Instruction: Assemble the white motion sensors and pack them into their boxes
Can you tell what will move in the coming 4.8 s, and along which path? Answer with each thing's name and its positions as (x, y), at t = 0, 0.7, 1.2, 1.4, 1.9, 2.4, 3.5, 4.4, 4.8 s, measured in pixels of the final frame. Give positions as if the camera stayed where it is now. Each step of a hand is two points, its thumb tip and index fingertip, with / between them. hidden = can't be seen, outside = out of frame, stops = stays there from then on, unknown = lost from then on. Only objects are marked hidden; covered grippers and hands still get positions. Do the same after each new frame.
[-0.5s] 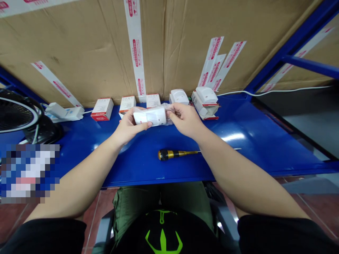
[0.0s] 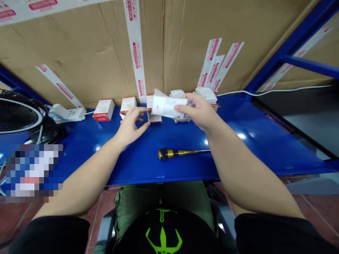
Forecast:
white motion sensor in plastic bag: (168, 107) (179, 102) (166, 116) (167, 112) (165, 109) hidden hidden hidden hidden
small red and white box: (153, 111) (155, 108) (155, 104) (153, 103) (154, 98) (168, 108) (159, 110) stops
left hand: (149, 124)/(148, 111) (149, 115)/(152, 105) (147, 109)/(151, 104) (148, 109)/(152, 104) (151, 107)/(154, 102) (159, 112)/(165, 109) (151, 110)/(151, 108) (154, 115)/(150, 114) (152, 117)/(151, 116)
right hand: (170, 108)/(175, 105) (184, 97)/(173, 96) (166, 108)/(165, 110) (166, 106)/(172, 106) (164, 113)/(170, 105) (169, 111)/(178, 105) (162, 119)/(162, 116) (162, 115)/(161, 113) (161, 116)/(161, 118)

